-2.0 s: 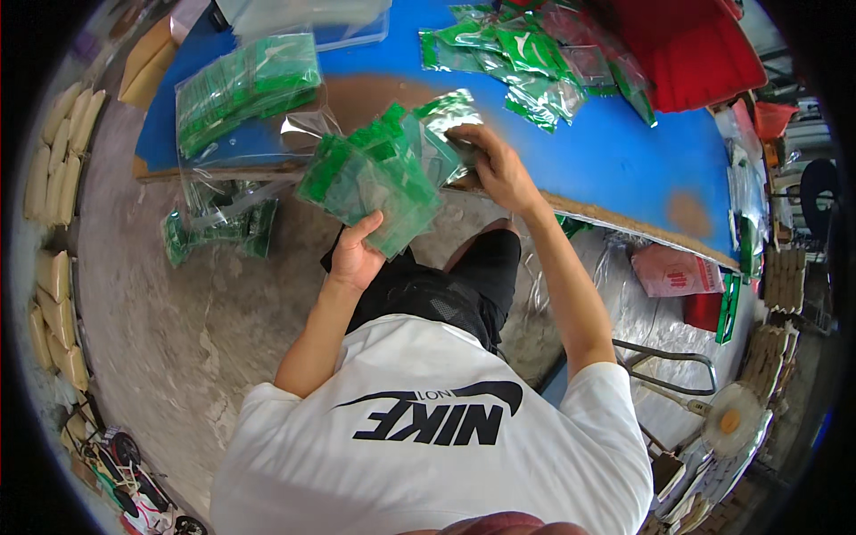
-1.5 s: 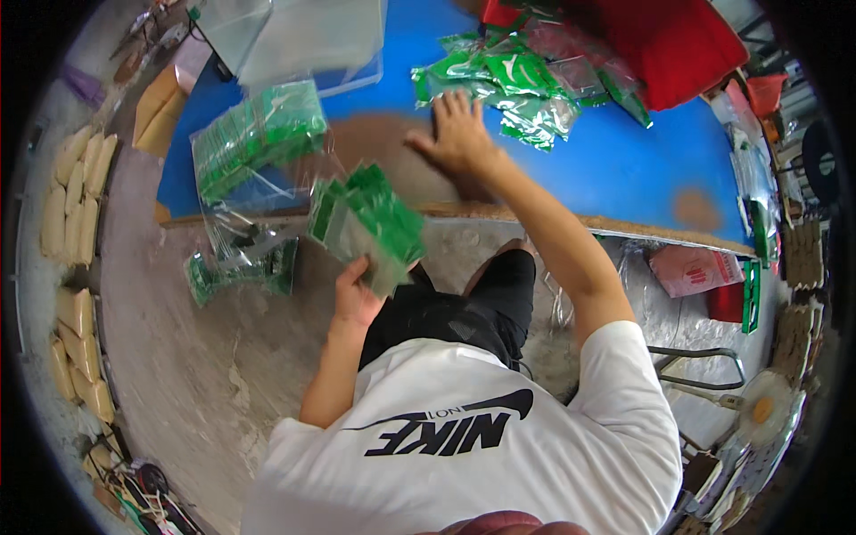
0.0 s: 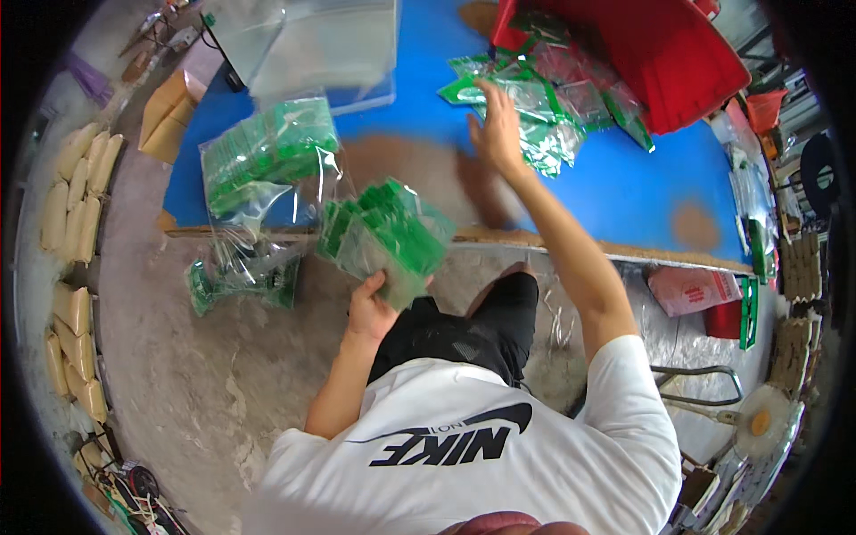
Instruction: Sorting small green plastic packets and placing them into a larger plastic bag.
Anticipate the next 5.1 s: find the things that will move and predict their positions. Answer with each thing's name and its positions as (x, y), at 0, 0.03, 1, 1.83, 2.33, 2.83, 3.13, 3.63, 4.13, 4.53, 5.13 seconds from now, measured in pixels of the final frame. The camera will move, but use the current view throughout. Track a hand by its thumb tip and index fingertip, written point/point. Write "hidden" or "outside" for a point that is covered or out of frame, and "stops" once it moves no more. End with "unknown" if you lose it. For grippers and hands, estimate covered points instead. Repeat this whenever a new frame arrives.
stack of green packets: (385, 241) (389, 241) (396, 245) (394, 243) (404, 244) (406, 245) (411, 237) (395, 235) (373, 229) (377, 245) (432, 157)
left hand: (381, 275)/(395, 246) (381, 277)/(395, 248) (399, 277)/(400, 252) (380, 264)/(406, 246) (408, 278)/(408, 249) (407, 276)/(410, 250) (402, 272)/(410, 245) (381, 283)/(397, 247) (367, 275)/(371, 245) (370, 290)/(376, 251) (429, 195)/(385, 118)
right hand: (469, 119)/(475, 94) (476, 109)/(478, 81) (410, 131)/(419, 108) (449, 271)/(413, 250) (462, 131)/(478, 93) (543, 108)/(535, 102) (538, 123)/(520, 123) (498, 163)/(498, 159) (497, 113)/(504, 93) (540, 85)/(543, 81) (437, 206)/(463, 139)

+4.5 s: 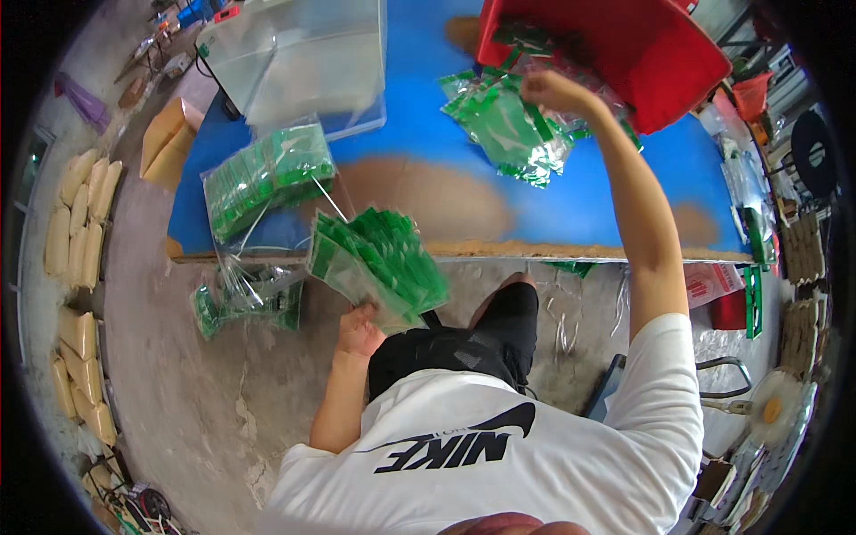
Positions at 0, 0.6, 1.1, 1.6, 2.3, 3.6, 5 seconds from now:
stack of green packets: (377, 265) (425, 177) (419, 172) (435, 179) (440, 260) (439, 195) (347, 194)
large clear bag of green packets: (270, 185) (270, 185) (270, 185) (270, 185) (270, 185) (268, 179) (338, 202)
left hand: (373, 308)/(377, 270) (424, 214)/(378, 142) (432, 212)/(397, 146) (438, 221)/(408, 162) (427, 300)/(428, 236) (265, 219)/(263, 213) (297, 190)/(297, 161)
right hand: (525, 98)/(527, 94) (433, 224)/(453, 157) (426, 224)/(446, 157) (435, 228)/(447, 167) (467, 261)/(418, 285) (443, 211)/(470, 172) (363, 158)/(398, 154)

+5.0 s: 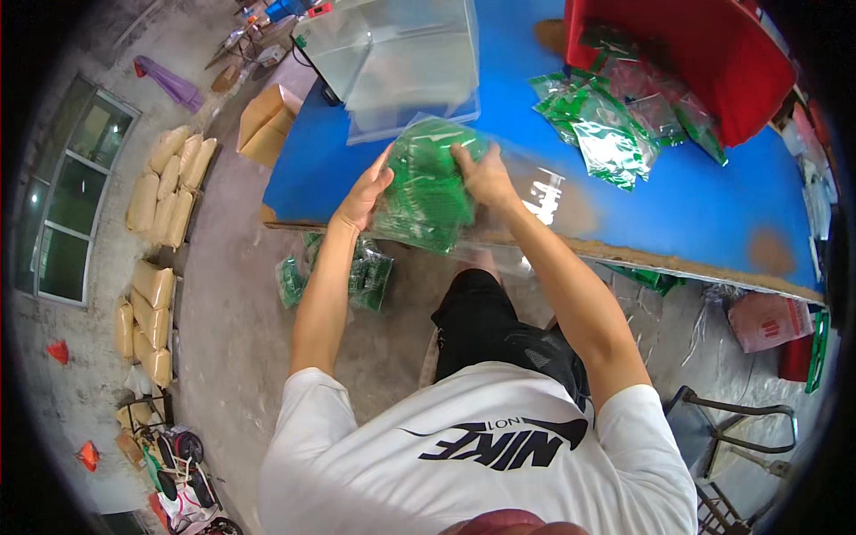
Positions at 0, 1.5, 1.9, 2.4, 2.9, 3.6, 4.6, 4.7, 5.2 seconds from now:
large clear bag of green packets: (431, 187) (486, 191) (475, 180) (470, 177) (484, 180) (485, 180) (489, 179) (489, 180) (500, 180)
left hand: (391, 170)/(393, 147) (470, 196)/(462, 136) (421, 216)/(388, 176) (418, 295)/(404, 285) (425, 169)/(391, 153) (452, 166)/(406, 142) (513, 140)/(515, 127) (511, 144)/(512, 126) (516, 157)/(523, 125)
right hand: (455, 147)/(490, 148) (476, 236)/(477, 233) (457, 259)/(452, 245) (435, 290)/(427, 277) (438, 305)/(445, 301) (617, 333)/(617, 319) (520, 209)/(548, 179) (512, 219)/(540, 190) (533, 215)/(543, 206)

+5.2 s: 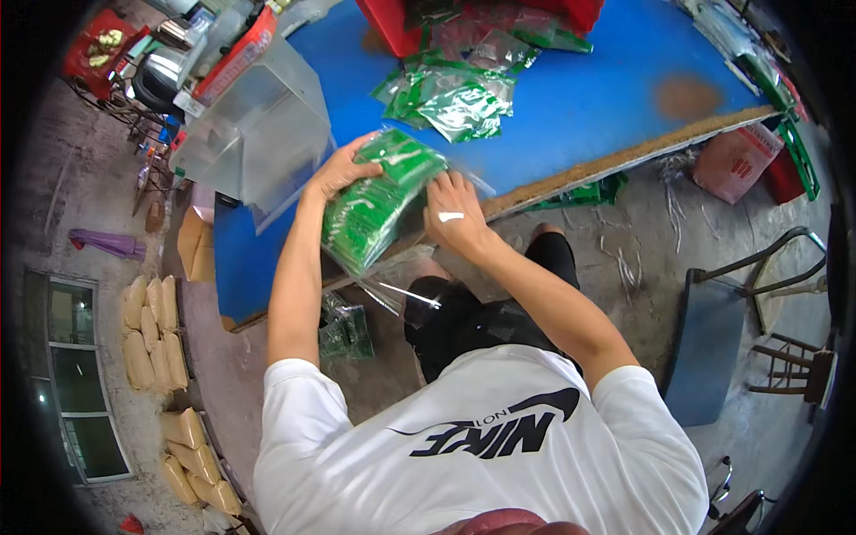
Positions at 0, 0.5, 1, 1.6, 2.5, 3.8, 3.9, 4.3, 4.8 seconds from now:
large clear bag of green packets: (379, 198) (387, 195) (383, 204) (374, 205) (348, 191) (387, 234) (386, 234) (381, 245) (402, 269)
left hand: (383, 170)/(381, 136) (395, 178)/(381, 144) (372, 305)/(377, 292) (369, 292)/(364, 291) (258, 206)/(267, 194) (325, 276)/(338, 290) (318, 278)/(321, 286) (350, 246)/(307, 251) (345, 291)/(365, 279)
right hand: (423, 210)/(429, 196) (424, 326)/(415, 313) (500, 202)/(485, 196) (487, 180)/(480, 175) (398, 82)/(392, 88) (452, 193)/(463, 205) (457, 184)/(468, 189) (389, 207)/(404, 159) (404, 208)/(411, 205)

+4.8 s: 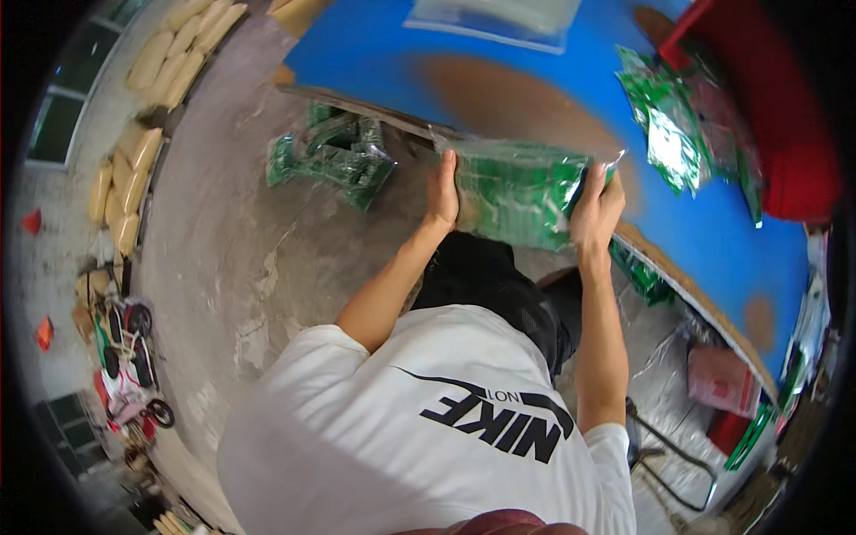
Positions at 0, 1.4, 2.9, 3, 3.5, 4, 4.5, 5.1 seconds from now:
loose pile of green and silver packets: (665, 123) (625, 131) (619, 139) stops
small stack of green packets: hidden hidden (479, 169) (490, 164) (484, 172) (469, 164) (475, 172) (542, 232)
clear packet with green top: hidden hidden hidden hidden hidden hidden (640, 191) (622, 263)
left hand: (444, 153)/(464, 159) (505, 191)/(520, 210) (479, 177)/(488, 168) (484, 176)/(489, 164) (478, 194)/(494, 182) (470, 182)/(472, 164) (459, 195)/(481, 182) (523, 247)/(549, 241)
right hand: (592, 164)/(587, 163) (568, 188)/(607, 160) (541, 168)/(523, 136) (553, 115)/(566, 95) (557, 151)/(550, 144) (593, 111)/(599, 103) (659, 167)/(652, 164) (645, 193)/(630, 188)

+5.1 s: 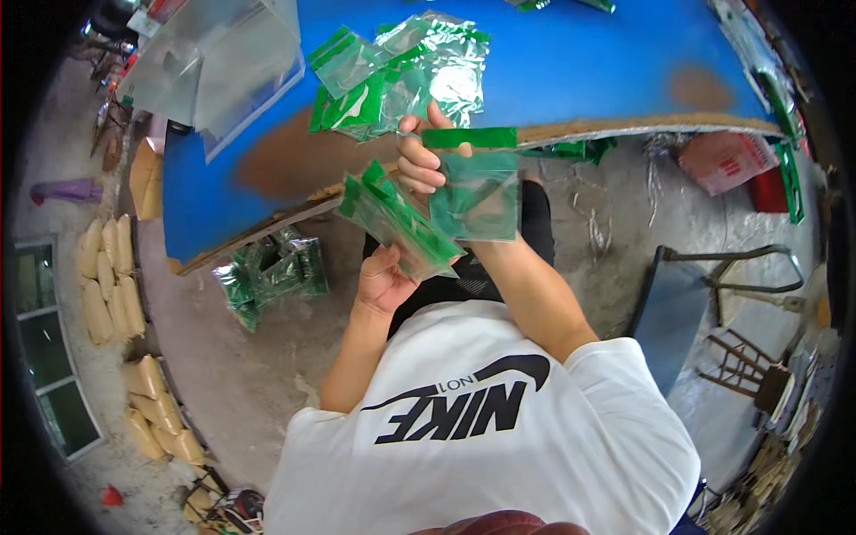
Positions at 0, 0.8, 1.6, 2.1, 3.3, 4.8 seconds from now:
small stack of green packets: (397, 222) (353, 216) (385, 216) (365, 220) (318, 246) (340, 208)
clear packet with green top: (472, 183) (497, 217) (444, 192) (404, 207) hidden hidden
left hand: (390, 250)/(413, 221) (360, 234)/(355, 209) (387, 234)/(383, 209) (370, 239)/(369, 213) (323, 261)/(325, 240) (343, 230)/(345, 213)
right hand: (437, 107)/(405, 126) (504, 214)/(505, 221) (458, 194)/(438, 203) (429, 195)/(429, 205) (353, 194)/(343, 166) (368, 161)/(365, 130)

